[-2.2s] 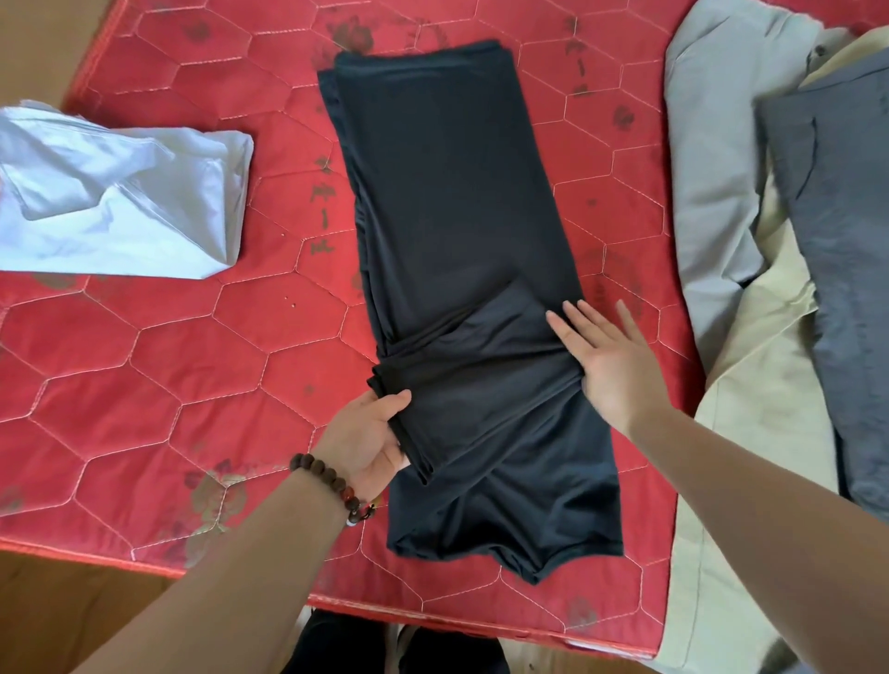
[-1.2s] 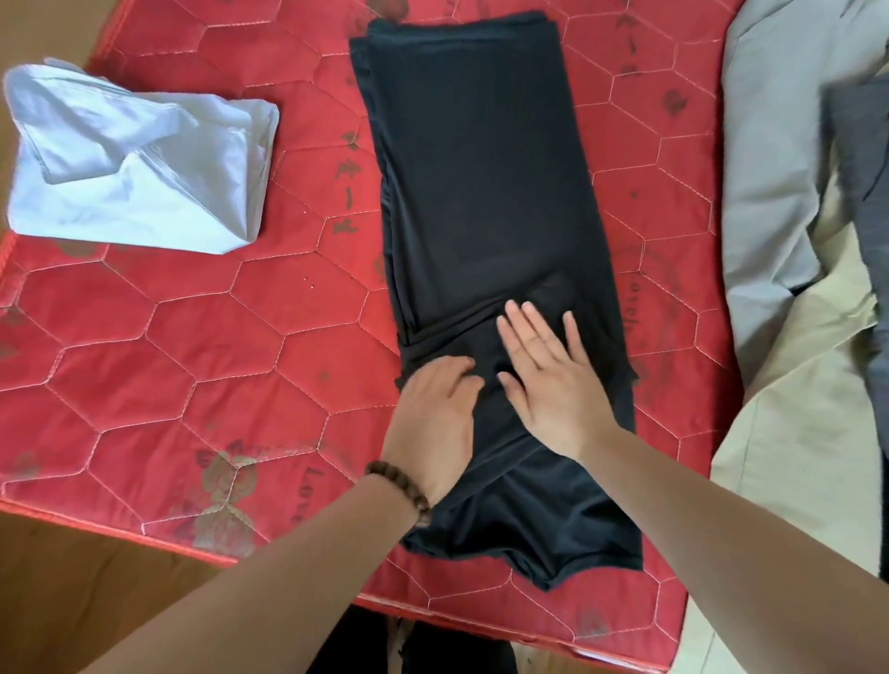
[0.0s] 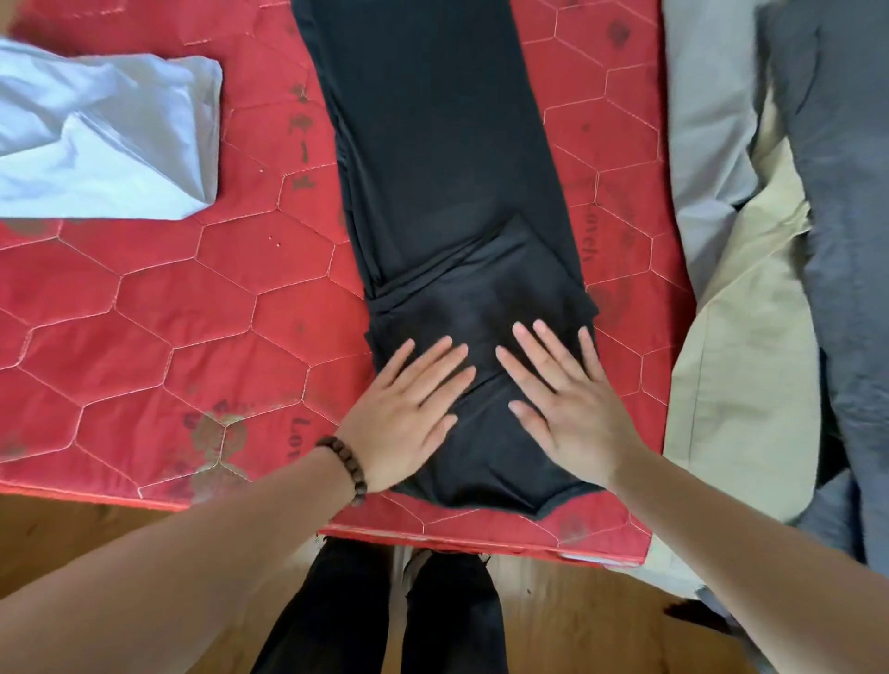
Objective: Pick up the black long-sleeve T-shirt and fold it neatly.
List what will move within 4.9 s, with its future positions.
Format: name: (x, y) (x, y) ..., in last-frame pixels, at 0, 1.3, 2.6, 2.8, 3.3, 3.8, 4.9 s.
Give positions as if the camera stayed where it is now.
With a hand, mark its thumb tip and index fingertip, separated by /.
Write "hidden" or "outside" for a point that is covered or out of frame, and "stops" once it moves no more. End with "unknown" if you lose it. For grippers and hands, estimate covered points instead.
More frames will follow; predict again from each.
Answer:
black long-sleeve T-shirt: (461, 236) (451, 171) (444, 173) (445, 162) (444, 161) (446, 164) (448, 172)
left hand: (451, 409)/(465, 365) (374, 223)/(392, 222) (354, 129)/(363, 131) (353, 121)/(364, 101) (356, 103)/(359, 78) (356, 74)/(362, 67) (382, 20)/(378, 27)
right hand: (512, 398)/(503, 349) (545, 201)/(535, 222) (514, 121)/(512, 138) (527, 117)/(507, 112) (508, 79)/(502, 88) (503, 24)/(494, 33) (507, 16)/(517, 11)

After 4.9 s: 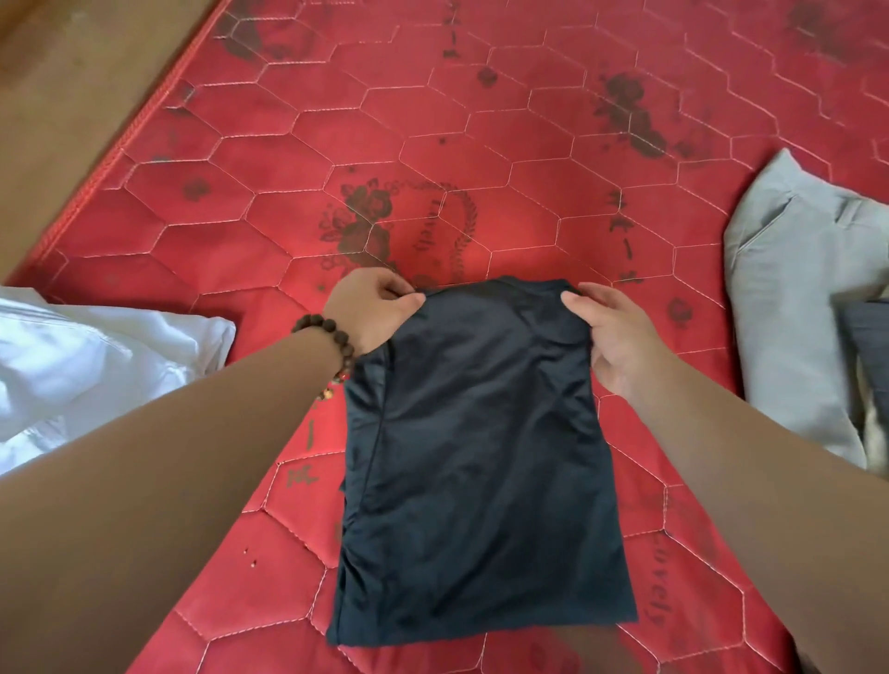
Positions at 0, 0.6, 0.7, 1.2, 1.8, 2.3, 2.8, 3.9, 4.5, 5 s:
black long-sleeve T-shirt: (479, 459) (472, 463) (476, 453) (475, 450) (478, 452) (488, 504) (475, 444) (495, 443) (614, 400) (524, 469)
left hand: (421, 292)/(416, 298) (467, 418)/(454, 363) (448, 418)/(433, 359) (433, 577)/(423, 491) (352, 585)/(413, 518) (363, 481)/(354, 490) (365, 394)/(353, 388) (460, 453)/(462, 383) (651, 383)/(627, 356) (400, 479)/(378, 436)
right hand: (560, 299)/(569, 285) (482, 428)/(481, 380) (508, 428)/(516, 377) (528, 550)/(535, 482) (601, 595)/(548, 535) (634, 502)/(623, 520) (576, 431)/(591, 447) (556, 441)/(619, 376) (565, 435)/(575, 343) (563, 498)/(554, 431)

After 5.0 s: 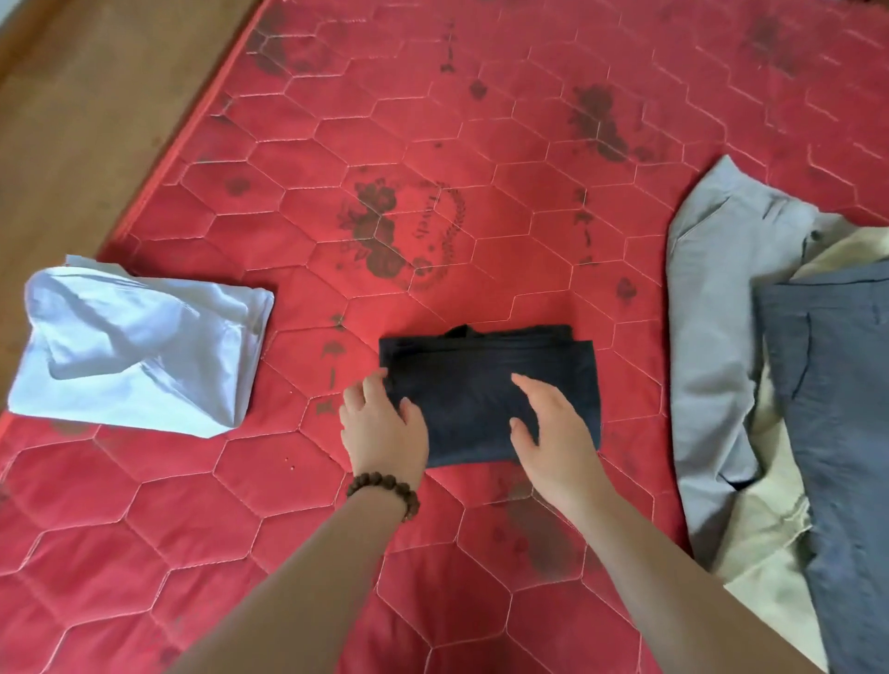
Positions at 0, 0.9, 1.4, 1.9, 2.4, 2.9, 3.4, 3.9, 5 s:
black long-sleeve T-shirt: (486, 395) (489, 392) (486, 403) (345, 408) (74, 406) (80, 516) (73, 518) (73, 518) (92, 519)
folded white garment: (142, 347) (142, 347) (142, 347) (142, 347) (142, 347) (142, 347) (172, 349) (195, 349) (215, 287)
left hand: (400, 403)/(384, 374) (446, 401)/(425, 358) (421, 401)/(420, 351) (270, 395)/(281, 348) (9, 401)/(12, 345) (20, 478)/(31, 443) (58, 337)/(69, 333) (116, 346)/(130, 314) (23, 529)/(19, 478)
right hand: (515, 417)/(511, 371) (533, 358)/(532, 321) (532, 389)/(538, 339) (408, 389)/(400, 356) (169, 392)/(159, 352) (172, 486)/(205, 429) (206, 346)/(227, 342) (147, 410)/(131, 370) (174, 510)/(202, 446)

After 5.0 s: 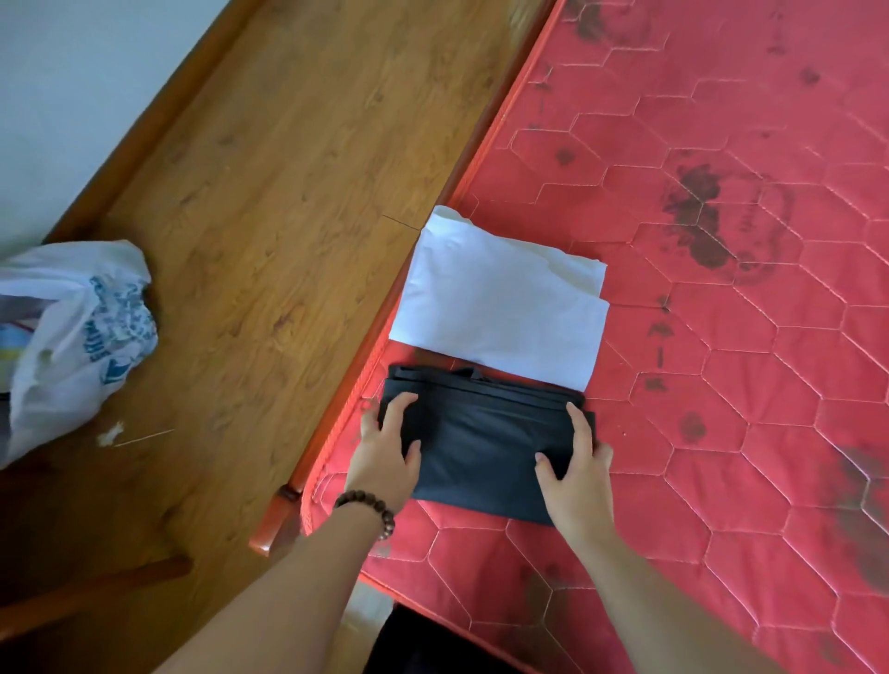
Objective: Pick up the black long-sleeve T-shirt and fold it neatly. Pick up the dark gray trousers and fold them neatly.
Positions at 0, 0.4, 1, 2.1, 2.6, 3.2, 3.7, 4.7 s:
black long-sleeve T-shirt: (482, 445) (492, 406) (506, 317) (495, 328) (494, 330) (466, 289) stops
left hand: (415, 441)/(415, 398) (416, 393)/(435, 358) (444, 286)/(456, 257) (476, 289)/(476, 249) (477, 287)/(469, 245) (687, 396)/(656, 324) outside outside
right hand: (539, 452)/(568, 400) (543, 430)/(536, 393) (561, 315)/(564, 283) (514, 314)/(523, 280) (530, 312)/(538, 277) (826, 436)/(842, 397) outside outside

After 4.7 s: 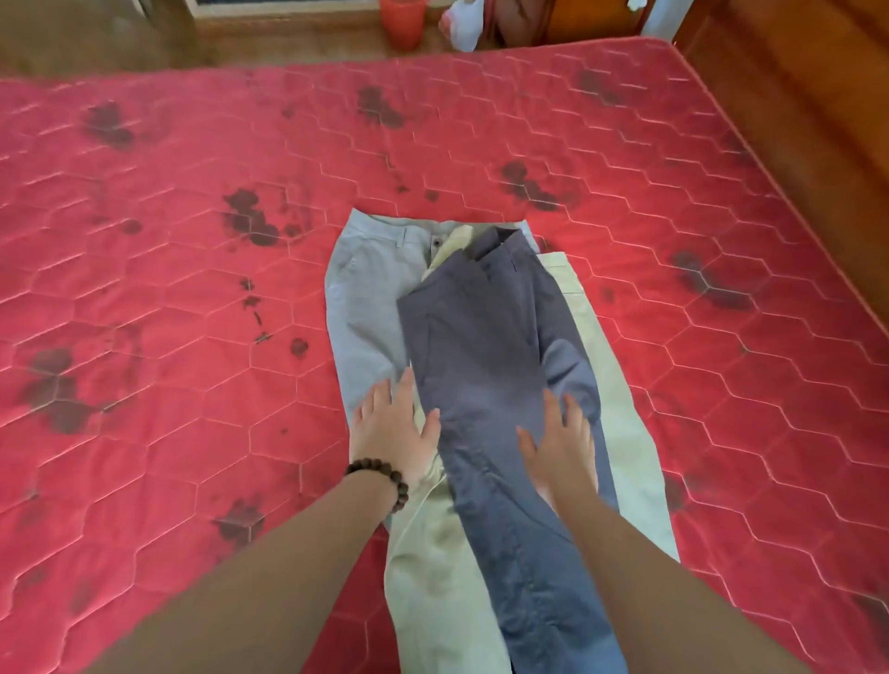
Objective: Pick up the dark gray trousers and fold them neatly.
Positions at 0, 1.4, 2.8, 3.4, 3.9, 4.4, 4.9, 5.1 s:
dark gray trousers: (507, 431) (465, 506) outside hidden hidden hidden hidden hidden
left hand: (433, 406)/(404, 364) (379, 444)/(350, 405) (644, 357)/(561, 366) unknown
right hand: (521, 427)/(551, 390) (459, 393)/(464, 370) unknown

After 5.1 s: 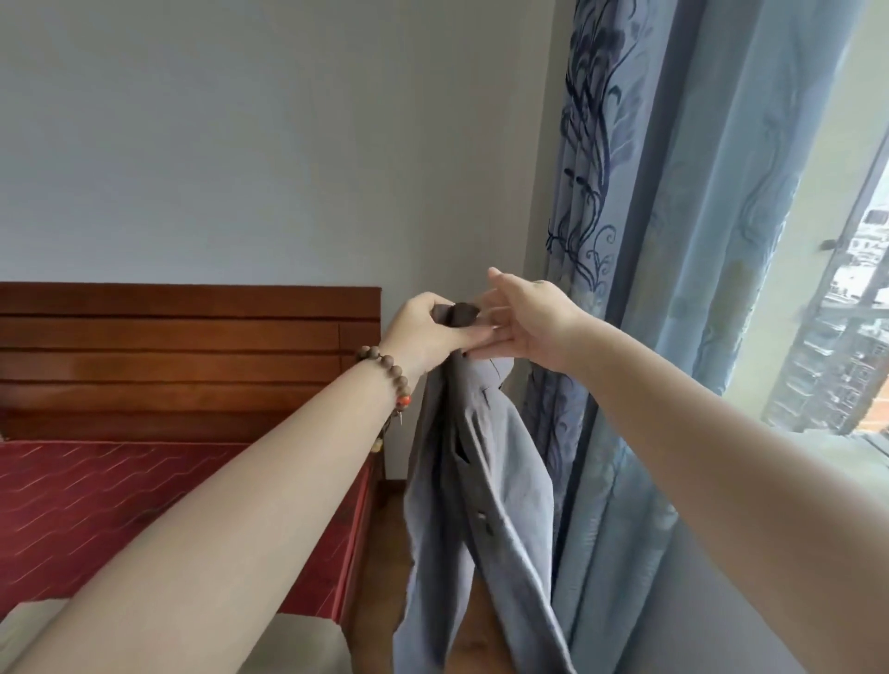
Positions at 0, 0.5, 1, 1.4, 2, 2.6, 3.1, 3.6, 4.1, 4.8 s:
dark gray trousers: (475, 486) (426, 464) (424, 450) (417, 450) (356, 450) (374, 425) (406, 432) (370, 647) hidden outside
left hand: (493, 326)/(465, 320) (410, 303)/(409, 283) (354, 291)/(349, 279) (356, 292)/(351, 280) (332, 295)/(323, 288) (278, 258)/(271, 247) (303, 322)/(308, 309) (104, 557)/(147, 506) unknown
right hand: (481, 276)/(468, 313) (495, 360)/(500, 316) (483, 308)/(518, 274) (493, 308)/(513, 294) (453, 345)/(463, 335) (426, 255)/(430, 202) (438, 264)/(428, 266) (378, 383)/(347, 375) outside outside

